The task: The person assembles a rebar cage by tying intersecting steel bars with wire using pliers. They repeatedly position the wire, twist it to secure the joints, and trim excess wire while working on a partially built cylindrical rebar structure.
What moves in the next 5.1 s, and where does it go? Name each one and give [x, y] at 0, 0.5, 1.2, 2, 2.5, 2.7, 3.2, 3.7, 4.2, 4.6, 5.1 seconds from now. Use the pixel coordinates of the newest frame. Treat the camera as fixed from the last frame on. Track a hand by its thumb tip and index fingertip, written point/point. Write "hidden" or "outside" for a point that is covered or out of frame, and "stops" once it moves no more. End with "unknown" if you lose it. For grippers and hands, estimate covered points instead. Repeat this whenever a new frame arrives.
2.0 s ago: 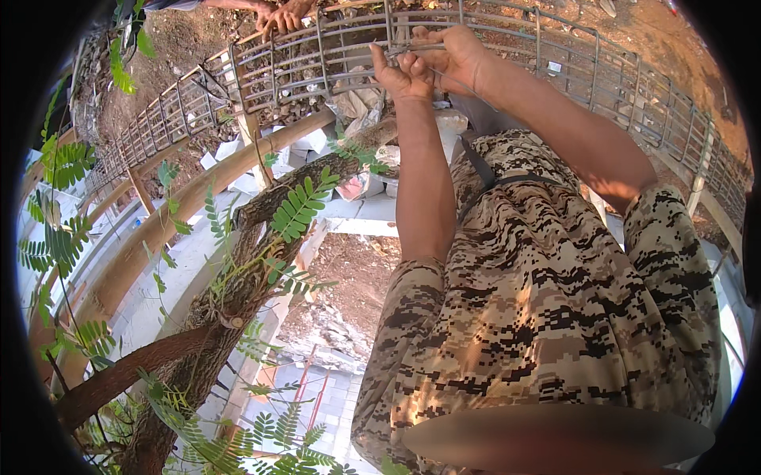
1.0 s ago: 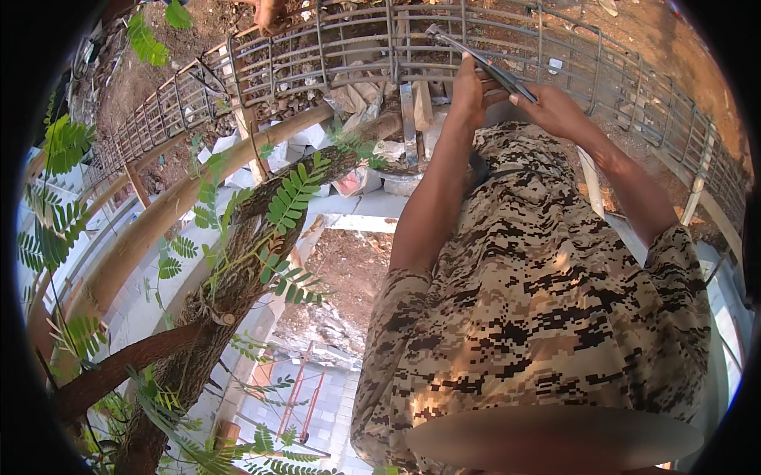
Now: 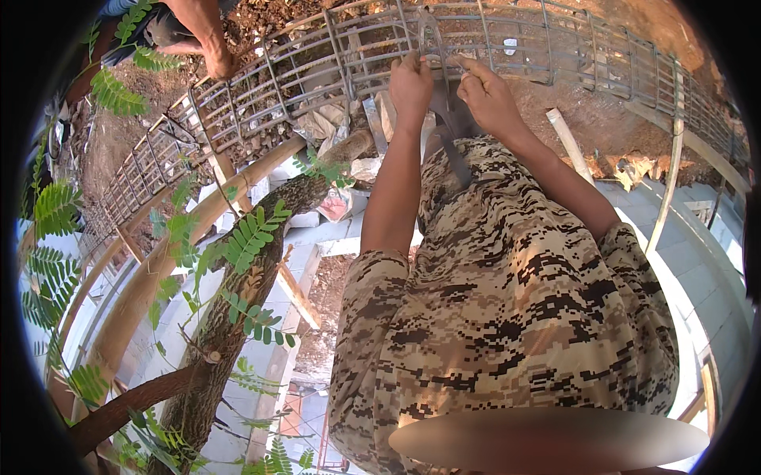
thin piece of tie wire: [442, 62] [400, 109] [383, 104] [369, 100] [381, 60] [393, 61] [384, 55] [385, 61] [377, 62] [361, 57] [358, 53]
left hand: [415, 59]/[411, 59] [320, 100]/[332, 101] [372, 110]/[369, 107] [342, 96]/[361, 97] [359, 53]/[359, 61] [369, 44]/[359, 47] [368, 49]/[350, 45] [371, 50]/[358, 54] [362, 43]/[360, 42] [347, 30]/[345, 27] [340, 25]/[339, 26]
right hand: [463, 79]/[454, 62] [430, 124]/[415, 108] [415, 105]/[400, 99] [394, 110]/[383, 100] [395, 62]/[391, 60] [402, 64]/[400, 63] [398, 56]/[401, 54] [397, 65]/[400, 62] [395, 65]/[388, 66] [379, 64]/[378, 61] [367, 62]/[354, 56]

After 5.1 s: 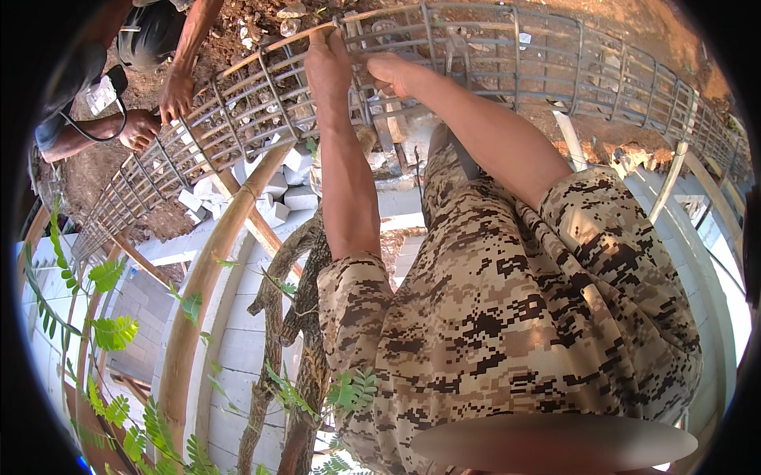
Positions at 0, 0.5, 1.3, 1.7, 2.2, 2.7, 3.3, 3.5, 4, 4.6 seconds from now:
thin piece of tie wire: [356, 62] [344, 72] [350, 58] [349, 60] [353, 63] [326, 61] [362, 49] [364, 48] [352, 50] [359, 67]
left hand: [337, 33]/[335, 33] [323, 81]/[321, 83] [333, 59]/[340, 54] [320, 52]/[335, 56] [296, 60]/[322, 52] [293, 67]/[332, 61] [368, 59]/[357, 57] [375, 53]/[362, 52] [349, 57]/[334, 60] [342, 50]/[337, 51]
right hand: [364, 69]/[349, 61] [346, 61]/[357, 65] [346, 64]/[360, 62] [350, 67]/[362, 66] [352, 71]/[366, 66] [316, 62]/[318, 54] [334, 55]/[334, 50] [339, 52]/[338, 47] [346, 47]/[345, 45] [373, 74]/[368, 70]

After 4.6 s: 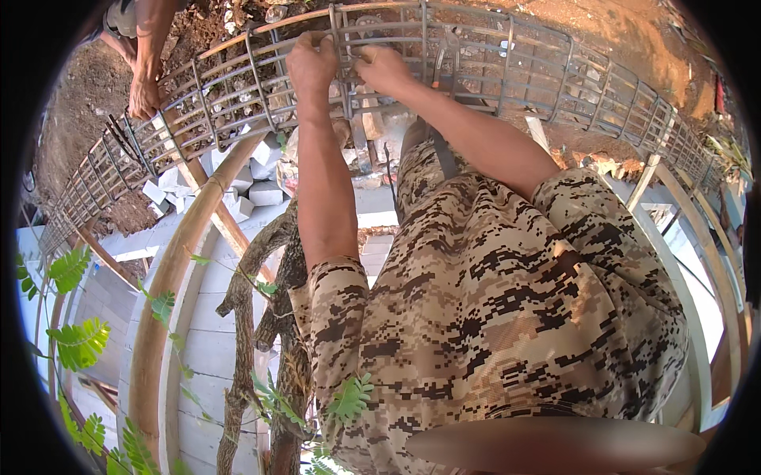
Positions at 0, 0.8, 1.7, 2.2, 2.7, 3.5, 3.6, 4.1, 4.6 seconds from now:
steel tying pliers: [446, 65] [446, 65] [446, 65] [446, 65] [446, 65] [430, 68] [434, 55] [407, 36] [414, 29]
thin piece of tie wire: [345, 55] [334, 39] [342, 33] [348, 18] hidden hidden hidden [349, 42] [349, 42]
left hand: [330, 36]/[325, 37] [326, 52]/[324, 45] [357, 41]/[361, 55] [335, 30]/[340, 41] [313, 46]/[329, 62] [342, 64]/[362, 87] [343, 60]/[363, 82] [347, 69]/[366, 94] [364, 64]/[380, 90]
right hand: [359, 63]/[353, 59] [360, 41]/[364, 43] [311, 18]/[309, 12] [388, 6]/[381, 4] [426, 64]/[464, 55] [430, 42]/[428, 44] [429, 34]/[432, 33] [424, 44]/[426, 46] [434, 34]/[437, 42]

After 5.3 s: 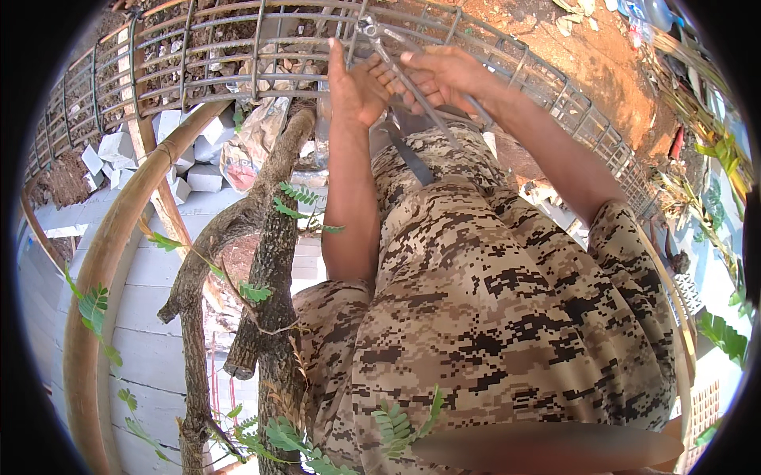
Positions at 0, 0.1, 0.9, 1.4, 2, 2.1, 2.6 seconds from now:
steel tying pliers: [411, 71] [408, 75] [424, 51] [430, 43] [416, 32] stops
left hand: [331, 39]/[390, 52] [351, 21]/[403, 33] [415, 41]/[415, 52] [378, 14]/[405, 27] [381, 9]/[414, 24] [374, 18]/[407, 28] [392, 2]/[412, 17]
right hand: [400, 55]/[394, 68] [406, 38]/[390, 60] [435, 119]/[450, 128] [436, 69]/[433, 96] [453, 86]/[470, 100] [430, 69]/[444, 96] [457, 84]/[480, 96]

